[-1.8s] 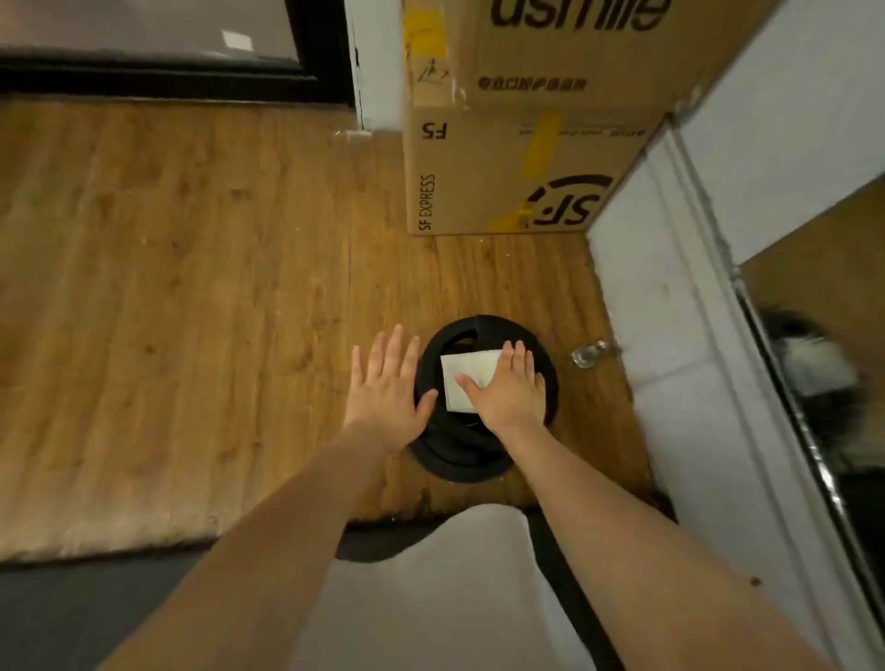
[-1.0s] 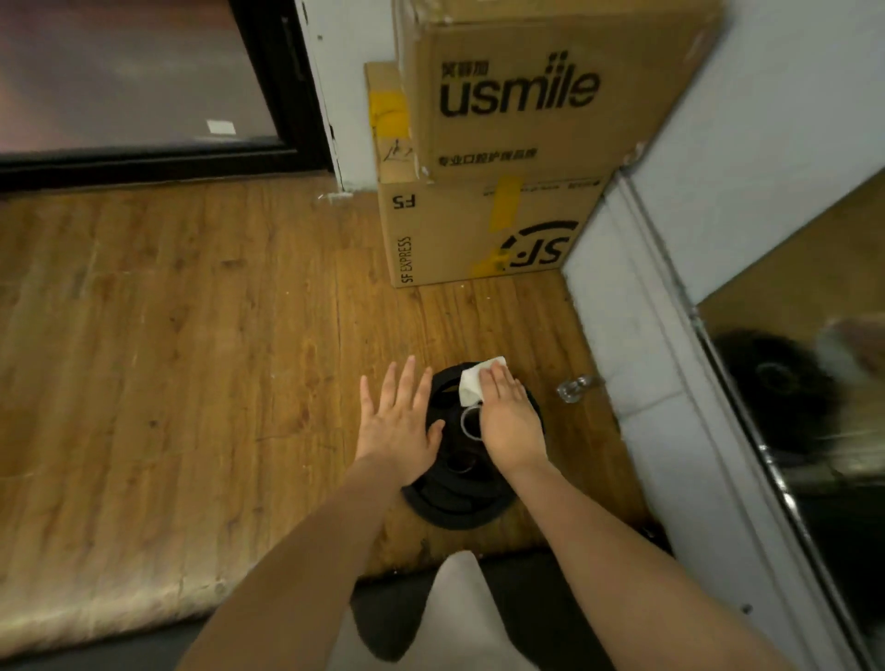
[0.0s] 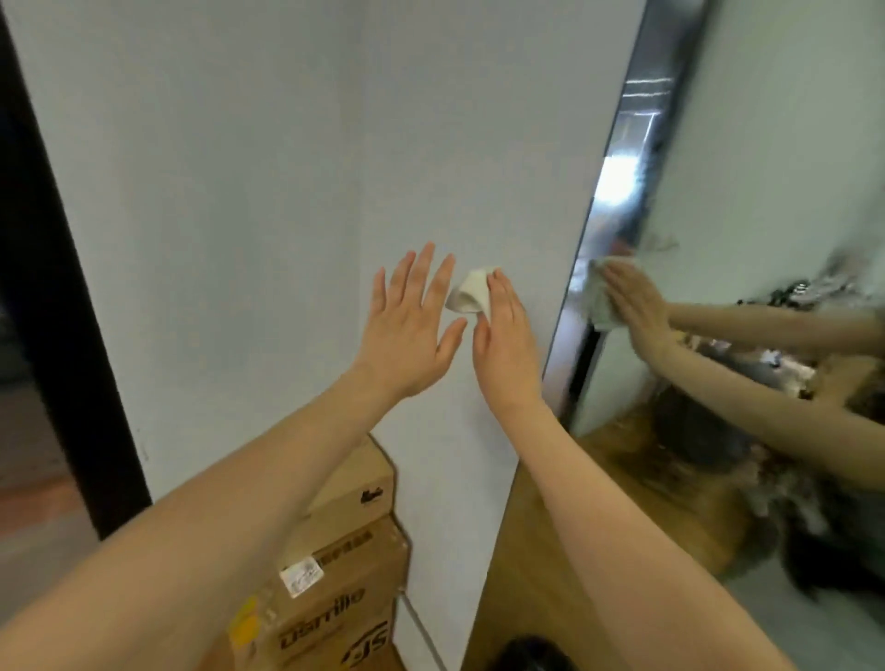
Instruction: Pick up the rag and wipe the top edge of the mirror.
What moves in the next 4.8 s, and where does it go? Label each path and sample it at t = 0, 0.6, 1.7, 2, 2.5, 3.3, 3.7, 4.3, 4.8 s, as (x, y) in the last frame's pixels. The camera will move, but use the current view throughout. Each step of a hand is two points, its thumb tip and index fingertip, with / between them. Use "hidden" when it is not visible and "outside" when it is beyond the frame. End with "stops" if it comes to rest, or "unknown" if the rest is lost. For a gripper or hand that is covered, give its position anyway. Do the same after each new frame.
folded white rag: (473, 291) outside outside outside outside outside outside outside outside
left hand: (461, 320)/(443, 267) (561, 22)/outside outside outside outside outside outside outside outside
right hand: (485, 318)/(497, 279) (627, 9)/outside outside outside outside outside outside outside outside

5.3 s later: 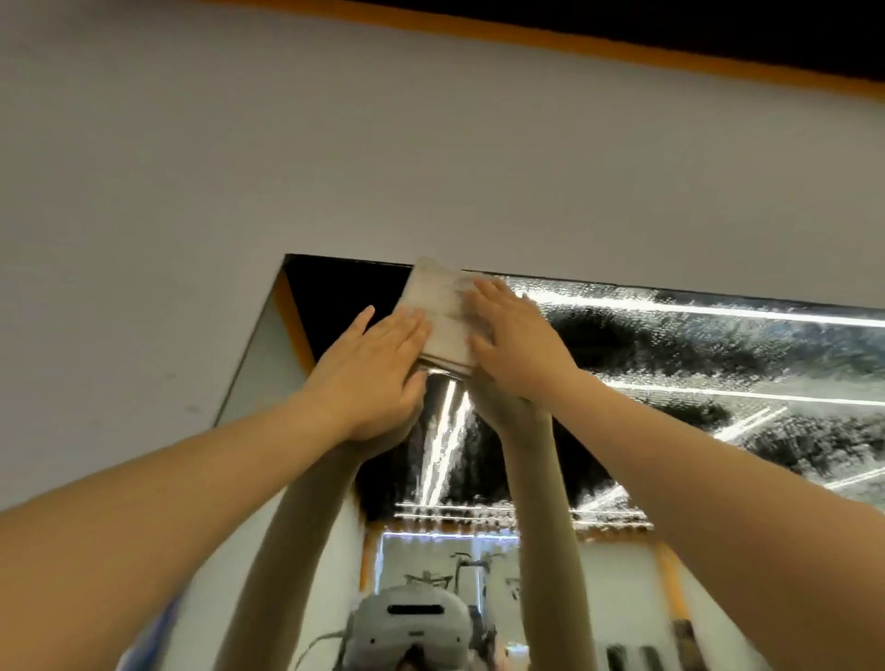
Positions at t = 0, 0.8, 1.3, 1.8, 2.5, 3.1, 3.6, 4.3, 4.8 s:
folded white rag: (442, 315) (400, 299) (386, 297) (386, 303) (515, 315) (504, 311) (524, 313) (639, 325) (641, 326)
left hand: (428, 365)/(432, 309) (434, 302)/(406, 262) (420, 299)/(388, 265) (431, 298)/(392, 267) (558, 317)/(525, 275) (552, 303)/(508, 274) (561, 307)/(541, 269) (687, 323)/(653, 282) (692, 323)/(655, 282)
right hand: (469, 323)/(462, 282) (585, 328)/(595, 291) (590, 332)/(597, 295) (587, 330)/(595, 293) (630, 319)/(632, 281) (709, 329)/(714, 295) (711, 328)/(718, 293) (716, 330)/(719, 296) (723, 332)/(723, 298)

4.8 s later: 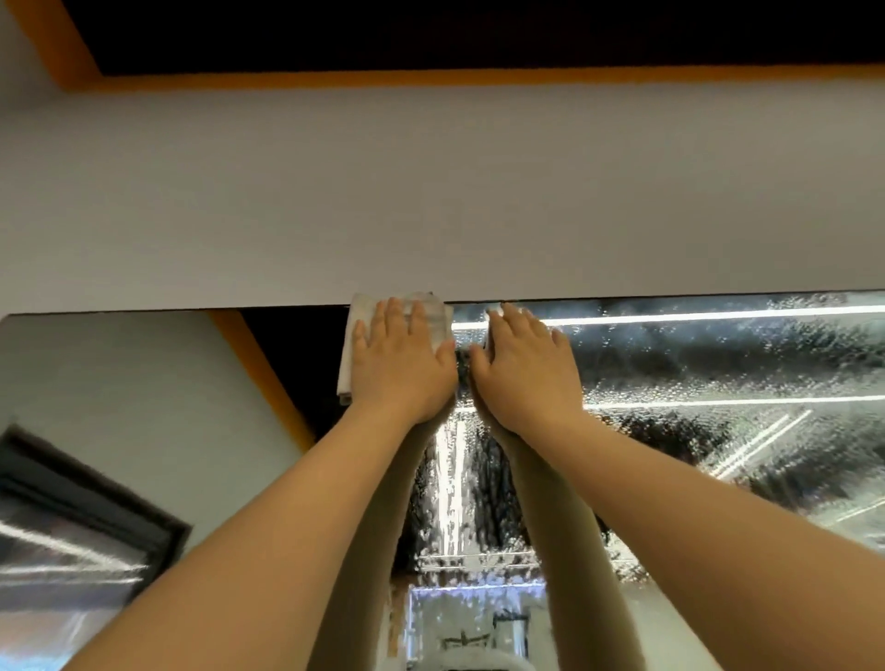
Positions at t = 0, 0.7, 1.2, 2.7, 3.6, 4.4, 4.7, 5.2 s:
folded white rag: (394, 342) (386, 346) (390, 343) (570, 340) (600, 333) (606, 331) (623, 343) (620, 350)
left hand: (444, 332)/(413, 292) (431, 343)/(409, 304) (431, 337)/(418, 297) (623, 329)/(581, 288) (654, 318)/(613, 281) (666, 323)/(620, 283) (693, 336)/(636, 294) (681, 351)/(632, 308)
right hand: (476, 338)/(491, 300) (686, 342)/(698, 302) (725, 330)/(737, 303) (725, 332)/(735, 301) (731, 331)/(739, 302) (739, 332)/(741, 297) (770, 333)/(766, 299) outside

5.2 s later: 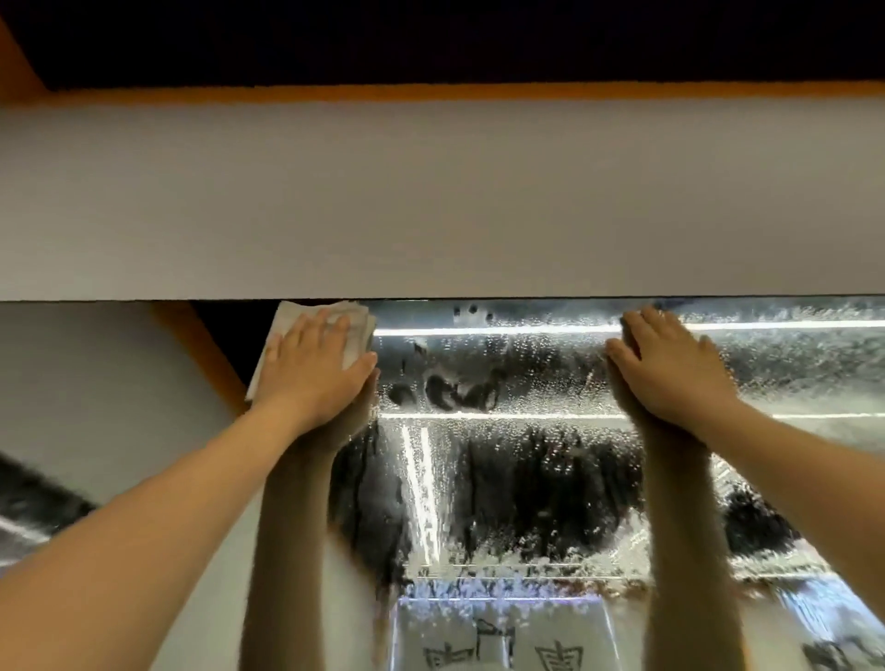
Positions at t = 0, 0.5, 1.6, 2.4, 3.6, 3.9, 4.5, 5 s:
folded white rag: (312, 346) (324, 345) (510, 339) (419, 327) (363, 333) (471, 337) (366, 337) (487, 337)
left hand: (368, 348)/(347, 307) (356, 332)/(345, 304) (539, 327)/(511, 289) (449, 315)/(418, 304) (394, 326)/(361, 323) (506, 325)/(477, 288) (402, 327)/(366, 321) (523, 326)/(485, 293)
right hand: (609, 338)/(625, 307) (611, 338)/(628, 305) (618, 341)/(627, 309) (621, 342)/(631, 308) stops

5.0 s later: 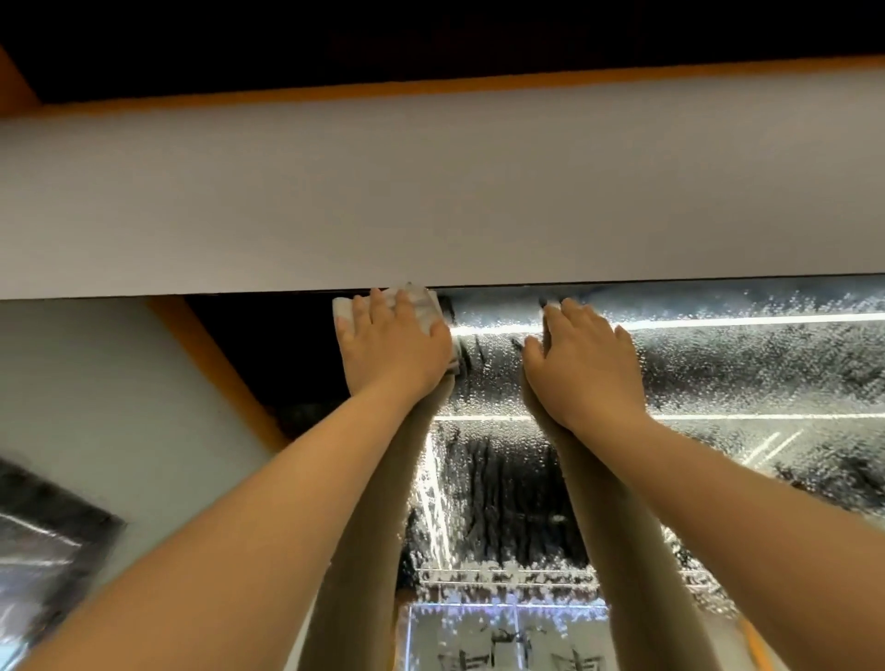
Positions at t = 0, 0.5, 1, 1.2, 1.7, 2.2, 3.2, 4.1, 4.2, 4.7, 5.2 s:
folded white rag: (396, 329) (396, 328) (392, 330) (388, 332) (506, 328) (358, 323) (458, 318) (487, 320) (534, 318) (565, 324) (587, 329)
left hand: (430, 316)/(398, 283) (434, 321)/(408, 285) (431, 322)/(405, 286) (423, 324)/(399, 288) (546, 321)/(525, 275) (393, 314)/(366, 279) (505, 307)/(472, 269) (538, 310)/(492, 275) (587, 309)/(544, 271) (616, 312)/(581, 271) (647, 326)/(590, 285)
right hand: (531, 332)/(548, 298) (536, 341)/(554, 298) (653, 323)/(675, 284) (653, 322)/(676, 285) (652, 322)/(672, 285) (660, 324)/(676, 285) (664, 324)/(677, 283) (671, 326)/(676, 291) (676, 323)/(676, 289) (688, 320)/(677, 286) (814, 314)/(793, 281)

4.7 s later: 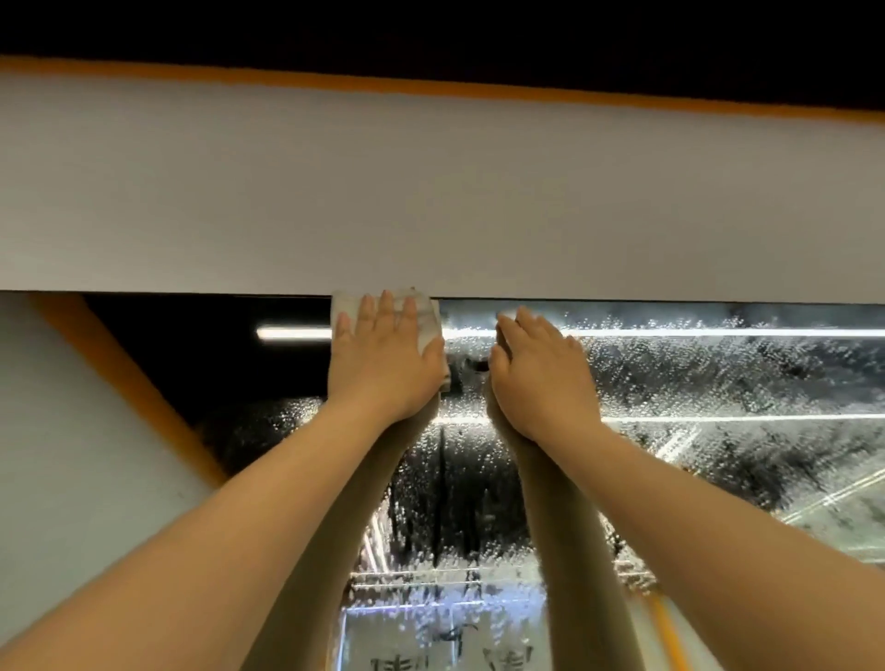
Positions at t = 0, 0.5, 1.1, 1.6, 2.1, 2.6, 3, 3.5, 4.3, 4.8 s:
folded white rag: (387, 339) (396, 345) (515, 344) (391, 338) (394, 331) (497, 337) (496, 331) (461, 325) (551, 337) (542, 337)
left hand: (433, 329)/(410, 285) (447, 345)/(417, 300) (559, 335)/(532, 287) (441, 321)/(405, 282) (430, 321)/(407, 283) (533, 322)/(511, 282) (502, 325)/(476, 285) (462, 320)/(440, 283) (560, 335)/(531, 293) (553, 333)/(524, 294)
right hand: (497, 340)/(500, 304) (605, 337)/(603, 304) (623, 340)/(631, 305) (624, 342)/(632, 303) (624, 341)/(630, 308) (622, 340)/(632, 303) (622, 341)/(631, 302) (629, 340)/(634, 303) (654, 353)/(644, 321) (824, 331)/(830, 292)

